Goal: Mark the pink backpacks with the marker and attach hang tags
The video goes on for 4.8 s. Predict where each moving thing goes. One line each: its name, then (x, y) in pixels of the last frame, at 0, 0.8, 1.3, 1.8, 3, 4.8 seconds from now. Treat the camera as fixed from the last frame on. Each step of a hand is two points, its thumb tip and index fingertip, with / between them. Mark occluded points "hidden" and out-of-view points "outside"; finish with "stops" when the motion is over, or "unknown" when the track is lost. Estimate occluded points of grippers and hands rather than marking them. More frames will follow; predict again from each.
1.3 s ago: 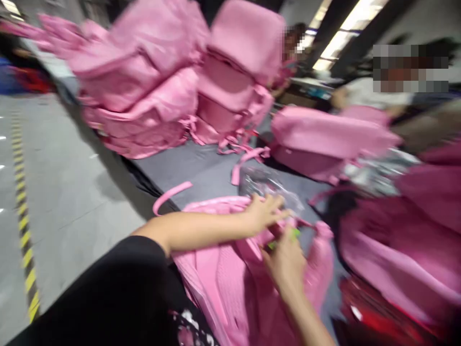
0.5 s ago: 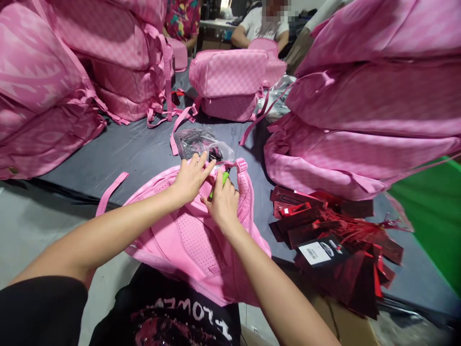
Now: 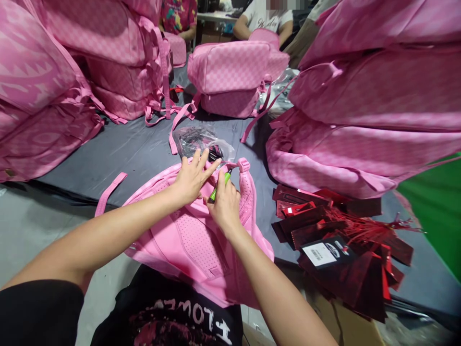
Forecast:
pink backpack: (200, 235) (200, 235) (200, 236) (201, 233) (201, 234) (127, 221)
green marker: (220, 186) (218, 204) (213, 207) (215, 207) (215, 208) hidden
left hand: (203, 193)/(219, 160) (203, 187)/(216, 160) (203, 179)/(216, 160) (200, 177)/(214, 156) (196, 180)/(207, 152) (129, 200)/(126, 200)
right hand: (209, 196)/(222, 169) (211, 204)/(205, 201) (211, 208)/(201, 200) (212, 209)/(201, 203) (210, 209)/(201, 203) unknown

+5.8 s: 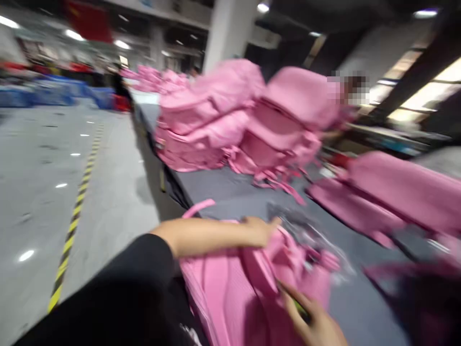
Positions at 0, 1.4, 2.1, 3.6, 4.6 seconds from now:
pink backpack: (249, 288) (273, 306) (272, 306) (265, 309) (260, 285)
right hand: (285, 297)/(278, 286) (273, 266)/(271, 250) (271, 264)/(270, 249) (272, 257)/(271, 241) unknown

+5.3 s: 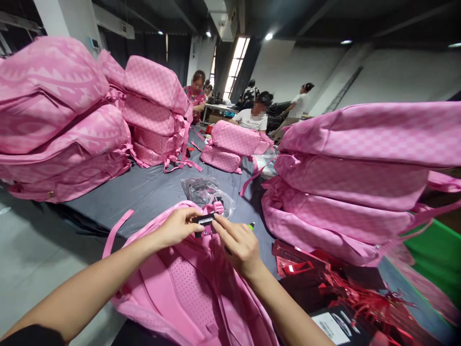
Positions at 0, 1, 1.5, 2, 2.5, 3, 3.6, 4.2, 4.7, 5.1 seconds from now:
pink backpack: (191, 284) (186, 294) (180, 287) (181, 291) (178, 294) (182, 282) (189, 281) (195, 279) stops
green marker: (249, 228) (222, 248) hidden hidden hidden hidden hidden hidden hidden hidden
small black label: (204, 220) (187, 241) (182, 227) (181, 220) (183, 221) (180, 220) (180, 229) hidden hidden hidden
left hand: (203, 225)/(207, 218) (167, 235)/(165, 216) (162, 227)/(164, 216) (162, 227)/(165, 215) (162, 229)/(164, 215) (163, 232)/(163, 214) (162, 235)/(163, 216) (154, 243)/(156, 220) stops
right hand: (224, 234)/(212, 223) (191, 243)/(187, 245) (179, 229)/(177, 232) (175, 225)/(176, 232) (170, 224)/(177, 231) (170, 225)/(176, 230) (178, 233)/(172, 232) (176, 252)/(165, 245) (175, 252)/(163, 247) (179, 256)/(172, 248)

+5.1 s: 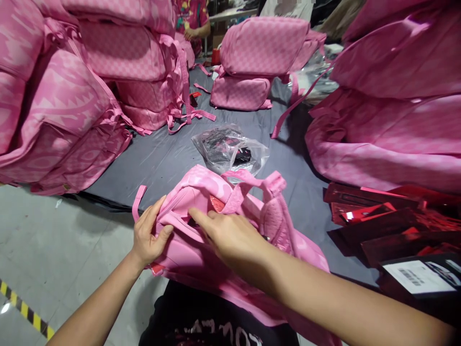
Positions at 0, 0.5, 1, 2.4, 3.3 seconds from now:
pink backpack: (227, 255) (217, 248) (208, 253) (239, 266) (247, 269)
left hand: (170, 226)/(164, 199) (174, 225)/(165, 196) (180, 224)/(167, 194) (220, 176)/(221, 162) (208, 173)/(206, 179)
right hand: (204, 232)/(193, 224) (179, 208)/(181, 211) (184, 210)/(183, 206) (286, 240)/(269, 223) (335, 248)/(325, 237)

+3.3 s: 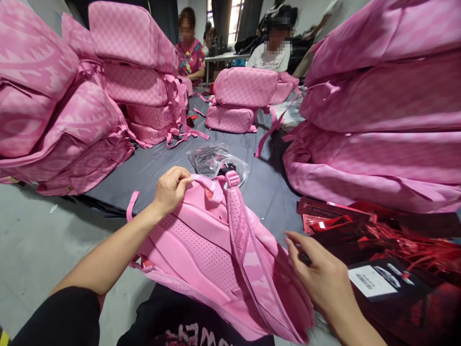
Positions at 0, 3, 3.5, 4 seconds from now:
pink backpack: (216, 255) hidden hidden (208, 260)
right hand: (286, 242)/(282, 234) (308, 294)/(312, 298) (330, 310)/(332, 321) (298, 282)/(290, 281)

